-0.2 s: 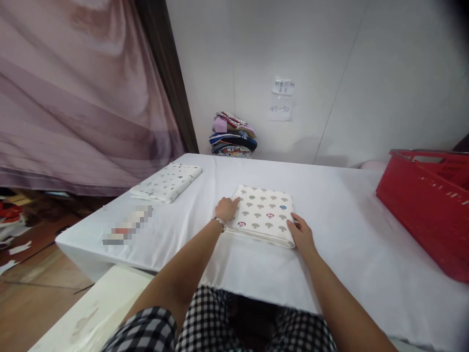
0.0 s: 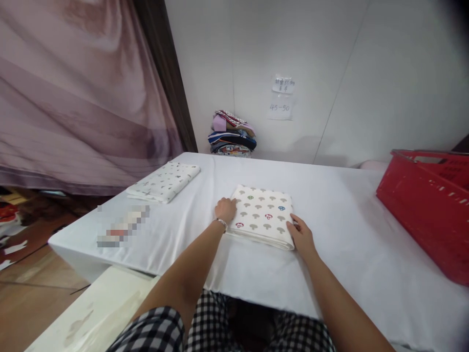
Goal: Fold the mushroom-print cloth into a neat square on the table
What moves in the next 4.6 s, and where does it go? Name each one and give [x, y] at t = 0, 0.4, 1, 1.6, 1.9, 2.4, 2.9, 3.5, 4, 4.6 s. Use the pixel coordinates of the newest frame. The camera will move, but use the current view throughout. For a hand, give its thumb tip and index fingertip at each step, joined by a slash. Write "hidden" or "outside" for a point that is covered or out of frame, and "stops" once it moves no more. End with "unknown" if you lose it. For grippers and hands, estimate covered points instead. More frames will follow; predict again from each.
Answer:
left hand: [234, 199]/[233, 205] [252, 199]/[248, 191] [249, 205]/[247, 199] [257, 236]/[259, 227] [269, 237]/[272, 231] [272, 236]/[274, 233] [273, 236]/[272, 236] [269, 237]/[273, 235] [256, 236]/[258, 228] [252, 232]/[257, 229]
right hand: [288, 223]/[290, 215] [288, 223]/[290, 215] [289, 222]/[290, 214] [289, 238]/[286, 234] [288, 244]/[285, 239] [289, 242]/[285, 239] [290, 241]/[286, 243] [286, 245]/[281, 242] [284, 244]/[280, 240] [284, 242]/[277, 239]

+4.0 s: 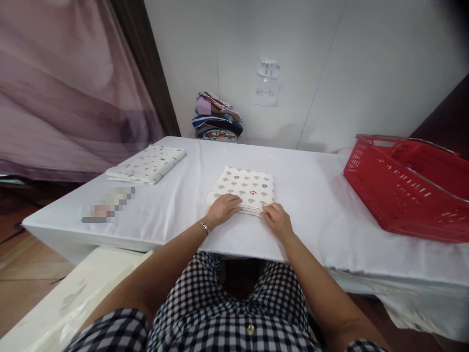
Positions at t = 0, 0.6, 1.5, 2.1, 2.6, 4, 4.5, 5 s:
left hand: [240, 208]/[242, 202] [236, 205]/[241, 203] [225, 201]/[228, 202] [215, 198]/[218, 201] [209, 203]/[216, 200] [219, 200]/[222, 200] [222, 181]/[218, 182] [220, 180]/[218, 184]
right hand: [264, 212]/[261, 210] [264, 211]/[259, 210] [248, 208]/[246, 208] [247, 208]/[245, 207] [240, 207]/[240, 207] [253, 210]/[250, 207] [229, 212]/[231, 197] [232, 213]/[231, 199]

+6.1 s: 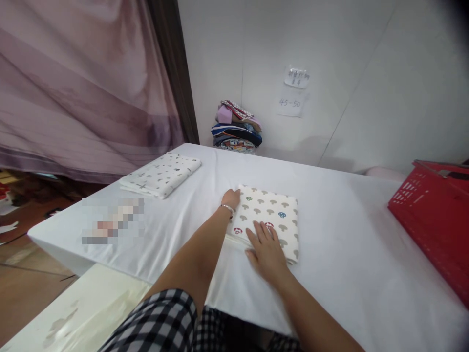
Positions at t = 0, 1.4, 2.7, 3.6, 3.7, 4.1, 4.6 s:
left hand: [239, 190]/[236, 195] [235, 206]/[232, 204] [250, 240]/[250, 224] [246, 241]/[246, 228] stops
right hand: [249, 250]/[247, 230] [251, 249]/[247, 230] [301, 254]/[301, 242] [292, 261]/[298, 240] [292, 258]/[298, 239] [294, 254]/[297, 237] [294, 252]/[296, 235]

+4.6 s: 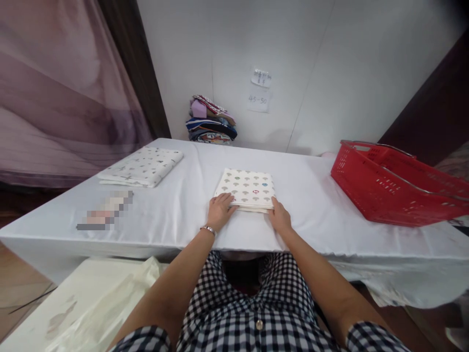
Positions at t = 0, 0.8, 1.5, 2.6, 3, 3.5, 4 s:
left hand: [236, 206]/[235, 198] [218, 209]/[224, 198] [223, 207]/[228, 198] [235, 202]/[240, 202] [234, 205]/[238, 206] [238, 207]/[243, 204] [233, 210]/[232, 200]
right hand: [272, 209]/[272, 198] [272, 210]/[271, 199] [268, 211]/[264, 202] [258, 206]/[253, 205] [257, 207]/[252, 206] [255, 210]/[250, 205] [264, 209]/[256, 203]

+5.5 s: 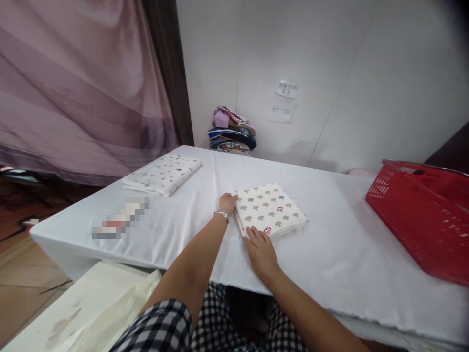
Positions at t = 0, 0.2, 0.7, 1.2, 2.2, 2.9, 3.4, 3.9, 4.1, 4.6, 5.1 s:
left hand: [238, 195]/[237, 196] [237, 197]/[232, 196] [237, 209]/[236, 205] [256, 232]/[250, 234] [244, 207]/[244, 203] [240, 190]/[244, 189] [240, 188]/[244, 184] [239, 189]/[240, 186] [246, 192]/[244, 188] [256, 214]/[258, 208] [257, 221]/[254, 213]
right hand: [250, 246]/[242, 239] [249, 246]/[242, 240] [279, 243]/[269, 241] [288, 237]/[281, 234] [257, 237]/[253, 228] [259, 239]/[251, 228] [259, 239]/[250, 227] [258, 239]/[249, 225] [258, 238]/[249, 226] [265, 238]/[257, 226] [298, 227]/[298, 220]

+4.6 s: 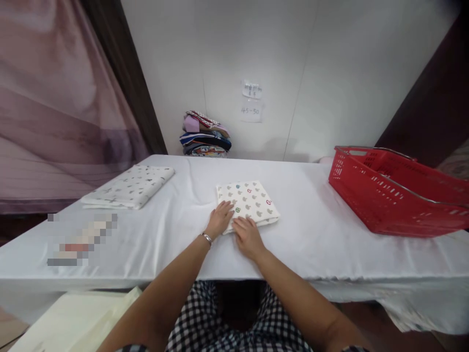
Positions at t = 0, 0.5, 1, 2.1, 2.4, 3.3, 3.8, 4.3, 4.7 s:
folded white mushroom-print cloth: [246, 204] [245, 204] [235, 206] [232, 205] stops
left hand: [232, 211]/[234, 206] [233, 218]/[230, 211] [236, 226]/[236, 212] [198, 220]/[205, 210] [205, 226]/[206, 219] [223, 225]/[224, 220] [222, 223]/[225, 222] stops
right hand: [240, 231]/[232, 222] [270, 216]/[271, 210] [265, 218]/[262, 217] [262, 219]/[264, 216] [261, 223]/[259, 215] [257, 221]/[252, 218] stops

